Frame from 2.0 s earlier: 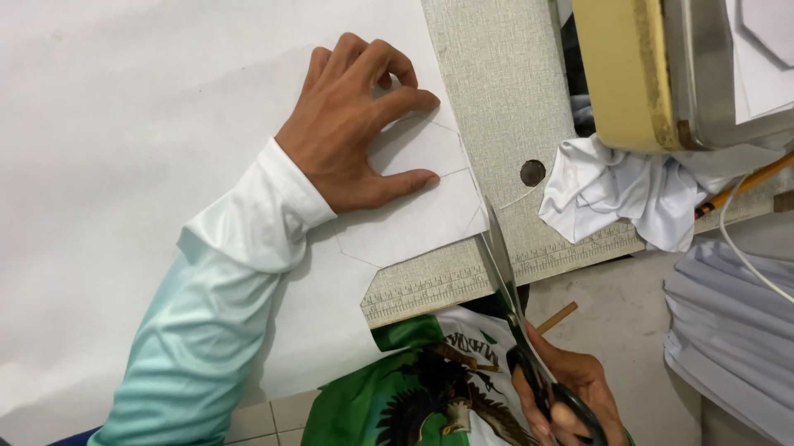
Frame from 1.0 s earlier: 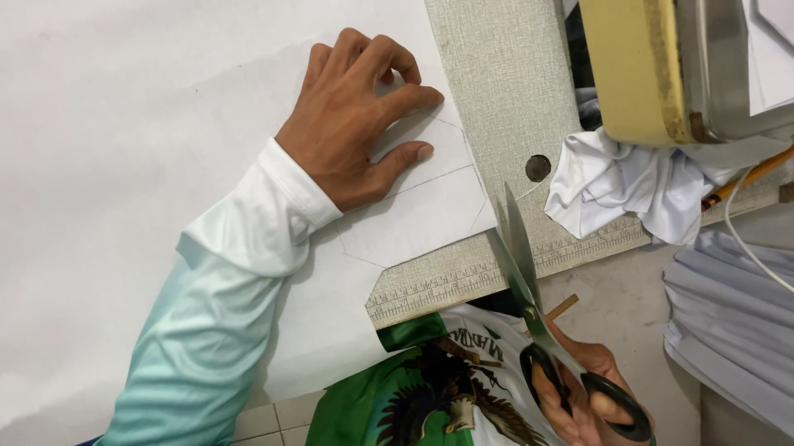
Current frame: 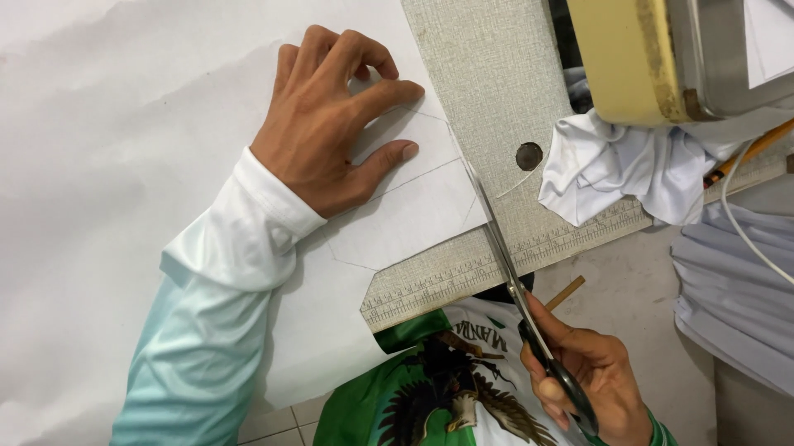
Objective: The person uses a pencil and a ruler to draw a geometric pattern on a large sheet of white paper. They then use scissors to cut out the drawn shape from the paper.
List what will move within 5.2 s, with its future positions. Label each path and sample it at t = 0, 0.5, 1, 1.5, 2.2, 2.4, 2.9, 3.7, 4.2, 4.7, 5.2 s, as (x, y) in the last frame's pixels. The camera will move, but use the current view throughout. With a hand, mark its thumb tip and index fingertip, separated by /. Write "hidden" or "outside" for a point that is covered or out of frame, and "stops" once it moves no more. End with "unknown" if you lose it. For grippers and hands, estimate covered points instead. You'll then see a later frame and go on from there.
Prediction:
black-handled scissors: (516, 292) (515, 294) (516, 294) (516, 296) (520, 291) (517, 282) (514, 275) (515, 277) (508, 260) stops
large white paper sheet with drawn octagon: (205, 173) (213, 163) (219, 163) stops
right hand: (536, 382)/(530, 301) (573, 364)/(533, 304) (546, 384)/(534, 304) (553, 390)/(533, 309) (549, 390)/(538, 305) (552, 371)/(537, 294) (539, 374)/(530, 283) (542, 378)/(530, 284) (534, 357)/(526, 271) stops

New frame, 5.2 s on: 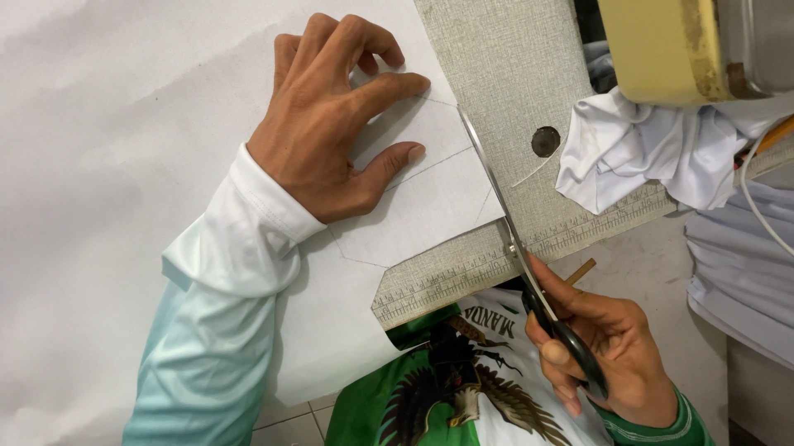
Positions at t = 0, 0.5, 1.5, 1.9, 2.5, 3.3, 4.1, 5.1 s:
black-handled scissors: (517, 250) (513, 247) (511, 230) (511, 226) (506, 214) (499, 203) (538, 213) (510, 210)
large white paper sheet with drawn octagon: (213, 171) (211, 171) (200, 170) (199, 171) (186, 179) (178, 173) (158, 171) (163, 182)
left hand: (420, 152)/(423, 90) (419, 153)/(423, 89) (413, 143)/(422, 75) (414, 143)/(423, 70) (419, 139)/(415, 27) (409, 146)/outside (308, 42)/outside (319, 53)/outside
right hand: (545, 357)/(536, 262) (537, 354)/(529, 260) (536, 331)/(528, 242) (534, 328)/(530, 238) (525, 312)/(518, 225) (517, 293)/(508, 204) (573, 296)/(552, 214) (547, 298)/(526, 214)

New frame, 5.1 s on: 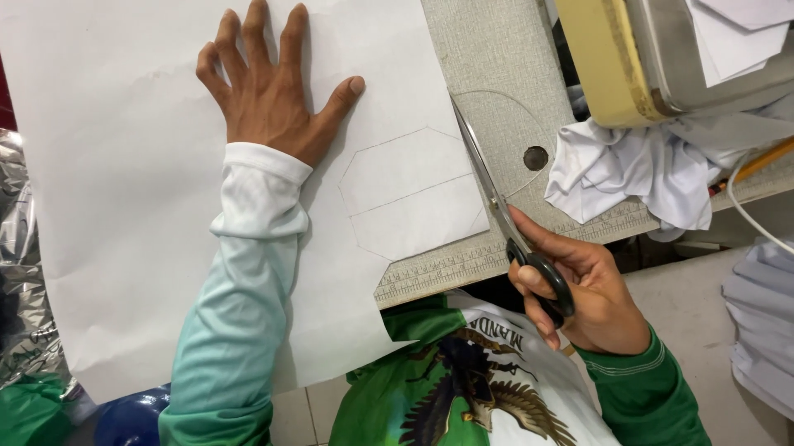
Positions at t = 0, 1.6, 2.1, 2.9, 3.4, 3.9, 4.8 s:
black-handled scissors: (499, 206) (555, 288) (549, 311) (573, 287) (541, 298) (541, 299) (513, 287)
large white paper sheet with drawn octagon: (242, 161) (246, 204) (246, 201) (238, 213) (242, 220) (240, 217) (247, 219)
left hand: (362, 81)/(302, 18) (355, 119)/(309, 27) (355, 103)/(303, 9) (357, 141)/(316, 45) (370, 171)/(319, 55) (361, 172)/(330, 91) (361, 176)/(332, 88)
right hand: (526, 280)/(514, 212) (594, 370)/(572, 295) (603, 381)/(562, 313) (619, 357)/(589, 288) (601, 363)/(557, 297) (613, 345)/(557, 297) (557, 353)/(525, 284)

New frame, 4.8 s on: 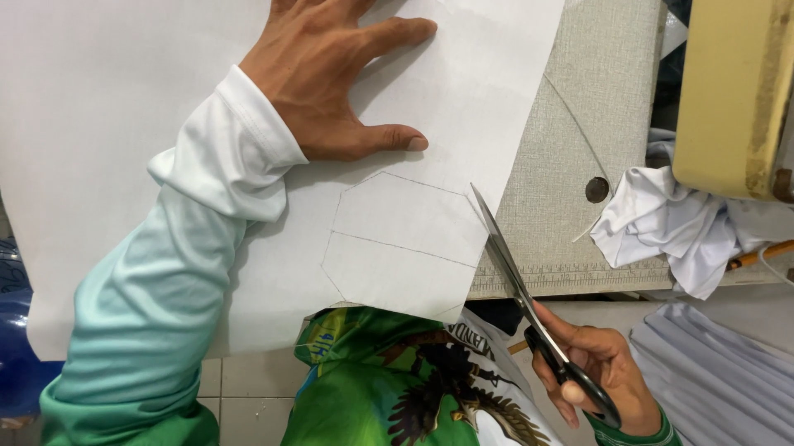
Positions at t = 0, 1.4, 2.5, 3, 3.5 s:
left hand: (423, 147)/(426, 29) (413, 150)/(419, 32) stops

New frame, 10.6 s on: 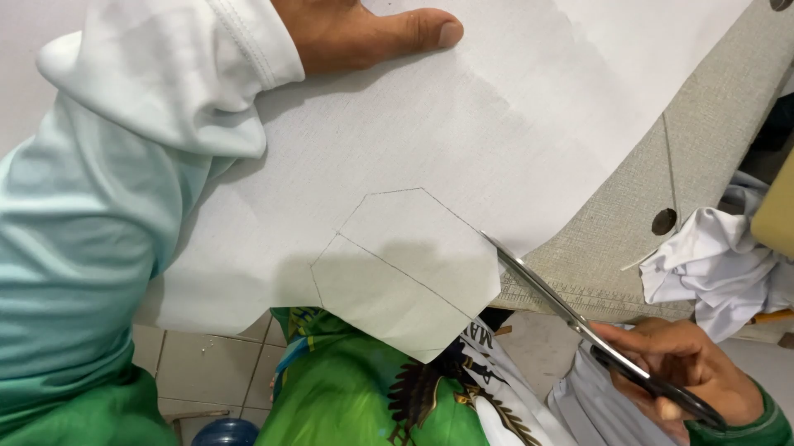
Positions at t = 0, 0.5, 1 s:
right hand: (648, 400)/(579, 323) (640, 392)/(593, 315) (650, 408)/(607, 317)

